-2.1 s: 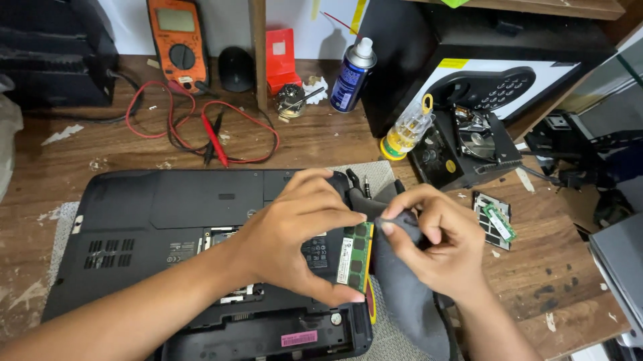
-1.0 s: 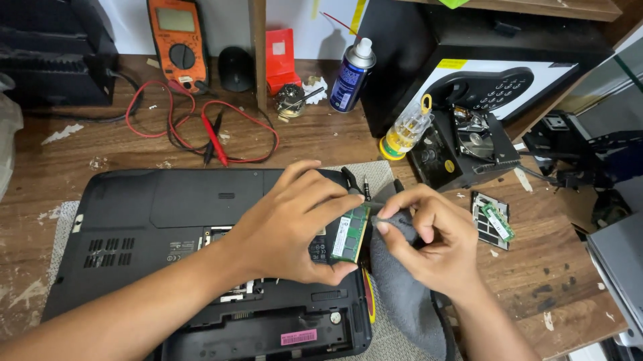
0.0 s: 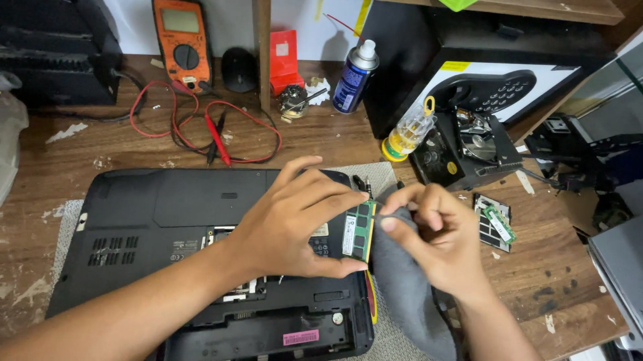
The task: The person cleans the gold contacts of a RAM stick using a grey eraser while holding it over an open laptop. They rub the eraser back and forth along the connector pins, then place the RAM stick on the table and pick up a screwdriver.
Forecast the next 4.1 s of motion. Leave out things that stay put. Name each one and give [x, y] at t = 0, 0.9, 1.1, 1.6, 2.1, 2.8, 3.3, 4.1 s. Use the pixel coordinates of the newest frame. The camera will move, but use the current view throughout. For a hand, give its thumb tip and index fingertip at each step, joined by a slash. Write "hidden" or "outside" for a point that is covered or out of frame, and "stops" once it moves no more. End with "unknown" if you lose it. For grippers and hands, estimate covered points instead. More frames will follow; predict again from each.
green RAM stick with white label: [358, 232] [354, 231] [352, 233] [352, 231] [349, 244] [349, 250] [347, 248] [355, 247]
grey cloth with yellow underside: [407, 281] [407, 280] [403, 282] [407, 283] [403, 292] [403, 297] [402, 296] [406, 290]
left hand: [367, 266]/[366, 200] [356, 257]/[360, 200] [356, 252]/[359, 202] [360, 256]/[353, 201] [352, 267]/[355, 212] [350, 274]/[352, 219] [350, 273]/[355, 216] [356, 274]/[377, 198]
right hand: [387, 222]/[435, 233] [390, 209]/[428, 229] [378, 219]/[404, 237] [380, 222]/[413, 244] [363, 239]/[393, 251] [368, 242]/[396, 250] [368, 243]/[391, 253] [374, 229]/[401, 244]

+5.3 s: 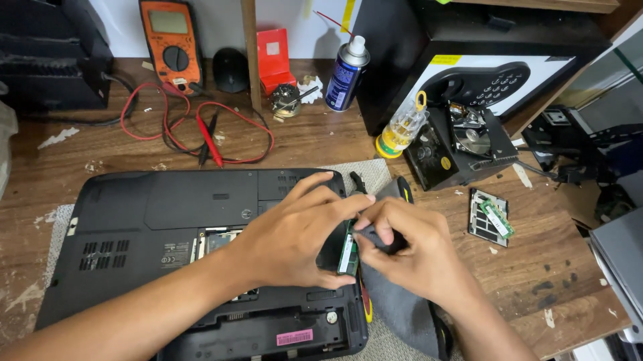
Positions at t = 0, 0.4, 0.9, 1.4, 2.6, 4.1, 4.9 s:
green RAM stick with white label: [349, 249] [349, 244] [350, 244] [348, 242] [348, 240] [347, 234] [348, 230]
left hand: [349, 281]/[366, 200] [352, 279]/[365, 198] [349, 277]/[367, 200] [351, 274]/[362, 203] [357, 269]/[362, 198] [356, 270]/[359, 192] [355, 275]/[351, 182]
right hand: [364, 239]/[393, 249] [363, 231]/[400, 244] [367, 226]/[399, 241] [364, 239]/[394, 250] [363, 241]/[395, 254] [361, 243]/[397, 255] [361, 259]/[402, 266]

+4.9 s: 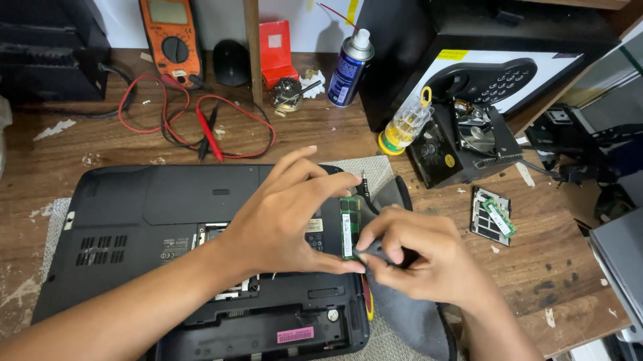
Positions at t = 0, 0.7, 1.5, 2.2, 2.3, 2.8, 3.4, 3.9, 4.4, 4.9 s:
green RAM stick with white label: [351, 229] [348, 231] [348, 229] [340, 242] [339, 242] [338, 241] [339, 245] [338, 227] [336, 227] [335, 219]
grey cloth with yellow underside: [404, 299] [402, 298] [397, 289] [396, 284] [396, 284] [396, 292] [393, 297] [396, 296] [390, 300] [395, 301]
left hand: [357, 274]/[354, 180] [361, 281]/[353, 181] [361, 277]/[360, 202] [347, 275]/[376, 201] [345, 279]/[373, 198] [347, 279]/[368, 187] [351, 281]/[371, 188] [351, 265]/[359, 164] [353, 263]/[364, 172] [353, 266]/[354, 156]
right hand: [364, 258]/[405, 265] [364, 255]/[403, 264] [368, 242]/[370, 234] [370, 224]/[386, 214] [366, 227]/[381, 218] [352, 247]/[362, 244] [351, 250]/[367, 263] [361, 252]/[379, 260] [348, 257]/[375, 269] [354, 258]/[383, 270]

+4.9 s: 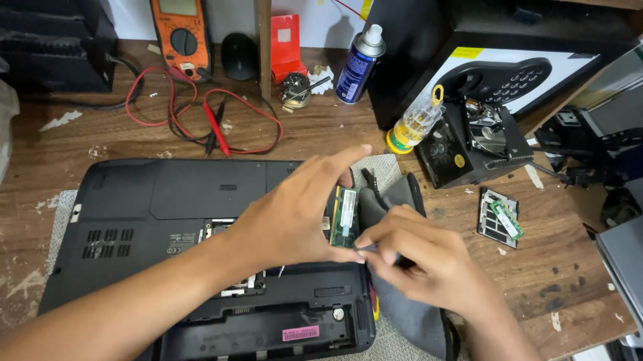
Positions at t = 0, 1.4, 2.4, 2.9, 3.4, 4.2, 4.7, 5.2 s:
green RAM stick with white label: [344, 217] [347, 228] [349, 234] [352, 244] [355, 240] [352, 228] stops
grey cloth with yellow underside: [404, 301] [402, 300] [402, 308] [398, 292] [401, 287] [404, 300] [403, 313] [408, 309]
left hand: [360, 264]/[365, 153] [356, 279]/[371, 178] [358, 285]/[377, 186] [360, 288]/[384, 183] [366, 293]/[372, 172] [361, 290]/[364, 165] [359, 294]/[365, 170] [361, 294]/[371, 175]
right hand: [363, 257]/[392, 270] [357, 246]/[384, 260] [352, 258]/[377, 272] [369, 233]/[385, 251] [380, 226]/[397, 245] [358, 249]/[389, 265] [353, 268]/[388, 281] [351, 263]/[387, 272]

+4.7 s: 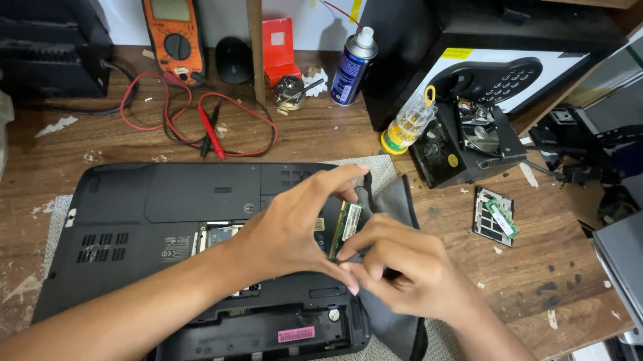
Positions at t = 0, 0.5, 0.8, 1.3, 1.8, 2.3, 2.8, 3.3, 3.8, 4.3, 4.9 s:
green RAM stick with white label: [346, 229] [348, 228] [347, 226] [349, 239] [357, 245] [437, 246] [493, 236] [482, 224] stops
grey cloth with yellow underside: [390, 311] [395, 307] [406, 266] [427, 303] [462, 304] [462, 304] [471, 268] [426, 241] [412, 245] [405, 233] [405, 233]
orange and black screwdriver: [296, 218] [296, 218] [296, 218] [296, 218] [296, 218] [296, 218] [296, 218] [296, 218] [296, 218] [296, 218] [287, 200]
left hand: [353, 294]/[357, 171] [355, 294]/[363, 176] [352, 287]/[343, 167] [350, 301]/[348, 185] [346, 303]/[365, 196] [363, 279]/[385, 235] [417, 282]/[417, 239] [414, 284]/[409, 247] [413, 286]/[418, 257] [251, 207]/[258, 185] [217, 230]/[234, 211]
right hand: [346, 269]/[381, 281] [344, 264]/[379, 272] [396, 196]/[413, 216] [361, 231]/[347, 214] [367, 250]/[357, 226] [429, 264]/[442, 232] [486, 241]/[503, 232] [491, 247]/[496, 246] [489, 271]/[488, 275] [300, 264]/[311, 204] [278, 201]/[280, 139]

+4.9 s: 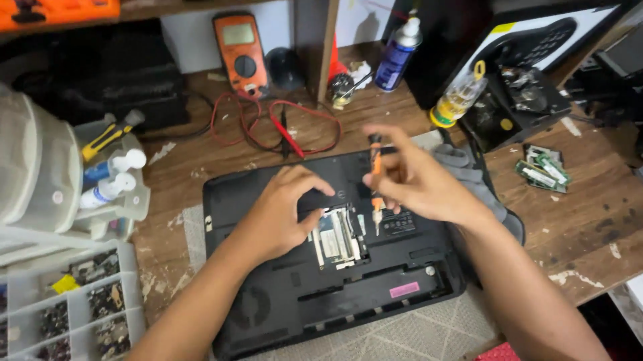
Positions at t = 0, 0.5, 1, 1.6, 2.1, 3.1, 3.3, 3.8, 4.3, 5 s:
orange and black screwdriver: [377, 180] [362, 184] [360, 183] [385, 176] [388, 168] [390, 169] [387, 171] [388, 177] [386, 179] [373, 148]
orange multimeter: [241, 53] [241, 53] [241, 53] [241, 53] [241, 53] [241, 53] [241, 53] [225, 51] [228, 47] [231, 47]
black laptop: [332, 251] [332, 251] [332, 251] [332, 251] [332, 251] [318, 201] stops
left hand: [318, 216]/[330, 197] [304, 183]/[315, 175] [295, 164]/[305, 156] [310, 182]/[313, 175] [313, 218]/[315, 188] [300, 165]/[295, 150] [263, 153]/[254, 131] [236, 78]/[220, 56] [258, 48]/[196, 32] [264, 65]/[206, 28]
right hand: [372, 182]/[362, 130] [357, 194]/[369, 134] [357, 187]/[362, 135] [374, 183]/[359, 135] [380, 174]/[366, 122] [379, 171]/[368, 123] [377, 174]/[368, 123] [376, 175]/[365, 127] [375, 181]/[364, 135] [376, 164]/[352, 127]

